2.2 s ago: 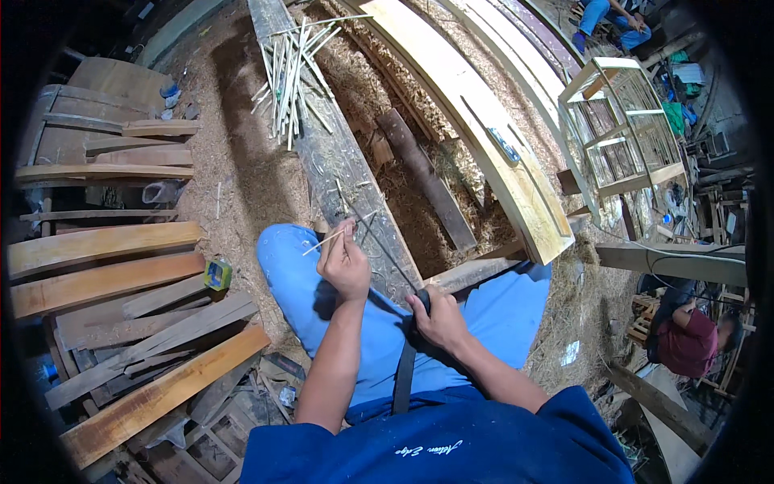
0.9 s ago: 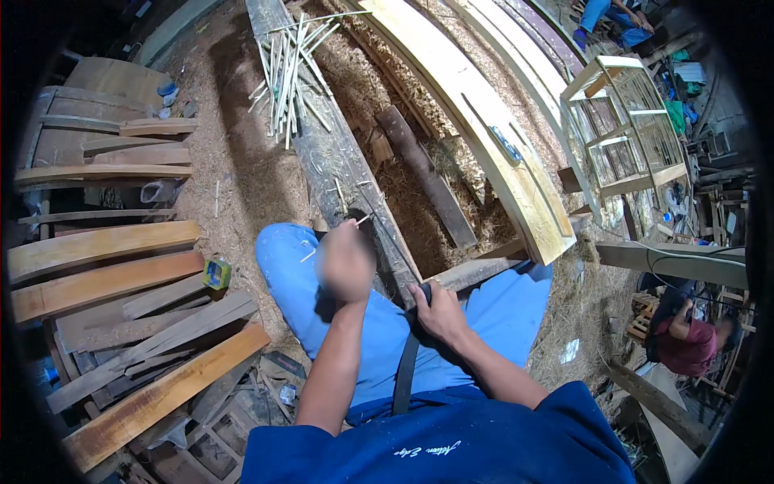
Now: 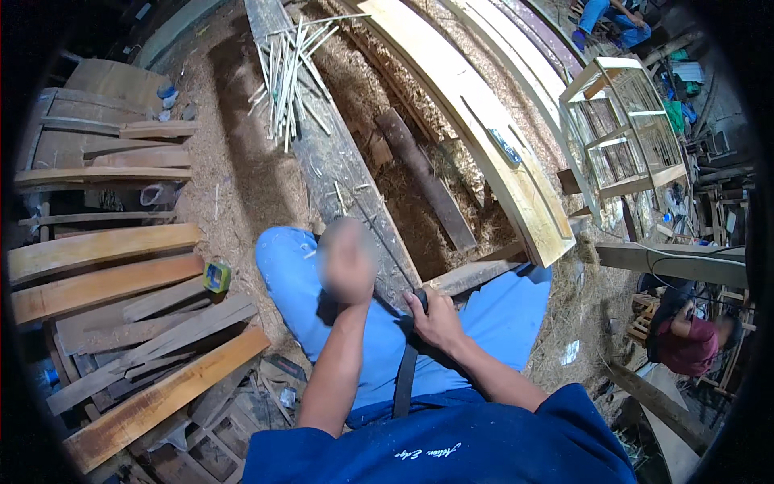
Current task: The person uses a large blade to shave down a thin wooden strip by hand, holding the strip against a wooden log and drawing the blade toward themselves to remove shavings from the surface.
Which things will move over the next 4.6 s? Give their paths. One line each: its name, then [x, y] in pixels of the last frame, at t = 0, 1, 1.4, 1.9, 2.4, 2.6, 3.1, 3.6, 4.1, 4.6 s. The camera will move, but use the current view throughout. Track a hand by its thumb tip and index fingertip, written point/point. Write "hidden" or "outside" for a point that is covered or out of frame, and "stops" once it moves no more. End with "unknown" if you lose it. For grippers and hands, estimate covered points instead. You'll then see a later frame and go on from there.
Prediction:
large dark knife with black handle: [394, 259] [397, 250] [411, 237] [457, 162] [450, 157] [436, 145] [354, 164] [303, 280] [307, 287] [309, 287]
thin pale wooden strip: [339, 237] [338, 238] [316, 226] [336, 222] [330, 233] [329, 247] [325, 293] [320, 295] [325, 304] [324, 304]
left hand: [346, 229]/[351, 222] [345, 228]/[349, 222] [313, 221]/[322, 215] [319, 218]/[329, 220] [301, 236]/[309, 233] [263, 272]/[276, 268] [324, 295]/[330, 288] [320, 298]/[321, 294] [318, 301]/[324, 305] [322, 301]/[329, 309]
right hand: [406, 290]/[418, 294] [399, 279]/[409, 289] [418, 269]/[429, 285] [431, 201]/[428, 205] [415, 196]/[422, 198] [407, 195]/[416, 196] [361, 214]/[370, 209] [352, 313]/[334, 287] [357, 317]/[336, 294] [358, 315]/[337, 292]

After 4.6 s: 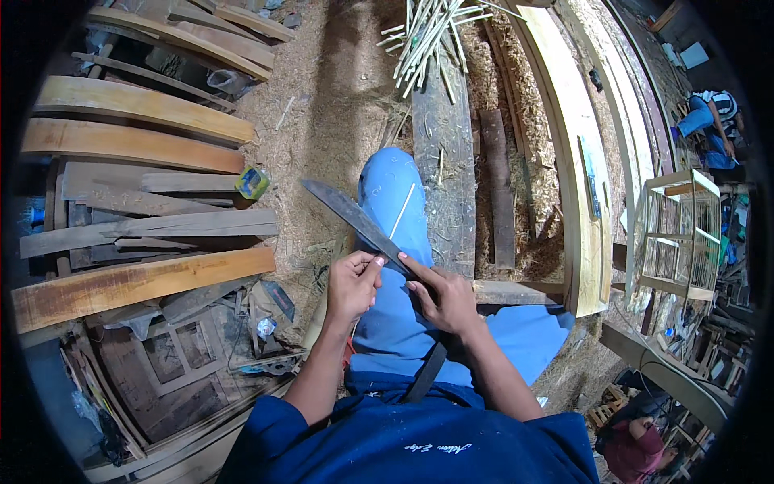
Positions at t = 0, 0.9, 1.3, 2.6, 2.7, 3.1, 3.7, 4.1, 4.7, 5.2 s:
large dark knife with black handle: [376, 237] [376, 235] [372, 240] [381, 238] [392, 226] [368, 241] [397, 226] [368, 237] [394, 222] [401, 217]
thin pale wooden strip: [381, 260] [370, 281] [376, 265] [366, 291] [359, 313] [374, 261] [365, 306] [376, 258] [358, 314] [375, 264]
left hand: [381, 256]/[383, 267] [375, 274]/[376, 277] [379, 257]/[381, 262] [367, 286]/[374, 292] [359, 304]/[367, 310] [377, 254]/[383, 266] [366, 302]/[371, 305] [376, 254]/[380, 265] [360, 311]/[366, 314] [381, 249]/[384, 255]
right hand: [411, 285]/[403, 255] [408, 283]/[402, 252] [409, 290]/[403, 259] [412, 287]/[408, 256] [414, 280]/[412, 251] [408, 291]/[402, 260] [419, 280]/[418, 250] [408, 288]/[401, 257] [417, 273]/[416, 244] [421, 265]/[415, 234]

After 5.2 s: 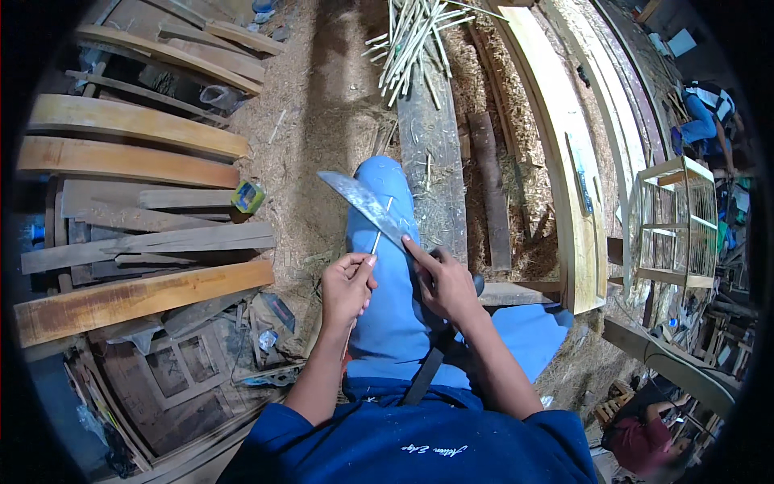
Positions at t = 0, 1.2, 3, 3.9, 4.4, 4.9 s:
large dark knife with black handle: [389, 225] [365, 243] [375, 239] [365, 245] [378, 241] [367, 250]
left hand: [372, 257]/[375, 263] [367, 249]/[371, 252] [372, 249]/[374, 247] [365, 261]/[368, 262] [366, 276]/[371, 274] [366, 261]/[366, 261]
right hand: [412, 272]/[404, 241] [393, 271]/[390, 251] [398, 269]/[396, 248] [394, 274]/[392, 252] [399, 269]/[399, 247] [396, 278]/[394, 256]

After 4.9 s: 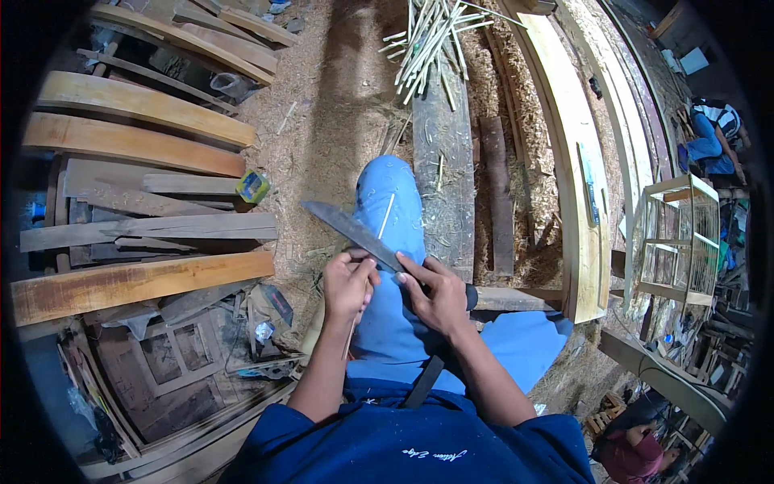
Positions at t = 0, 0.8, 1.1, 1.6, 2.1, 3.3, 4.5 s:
large dark knife with black handle: [376, 247] [386, 237] [375, 249] [384, 242] [441, 209] [501, 228] [446, 250]
thin pale wooden strip: [369, 269] [369, 286] [373, 270] [366, 295] [388, 294] [409, 222] [411, 222]
left hand: [374, 258]/[374, 258] [372, 278]/[375, 278] [376, 257]/[380, 260] [367, 289]/[371, 284] [391, 295]/[394, 285] [406, 221]/[415, 217] [416, 215]/[419, 207]
right hand: [404, 277]/[403, 254] [407, 268]/[408, 248] [403, 278]/[402, 256] [405, 270]/[406, 248] [432, 246]/[431, 254] [492, 256]/[487, 245] [456, 285]/[456, 258]

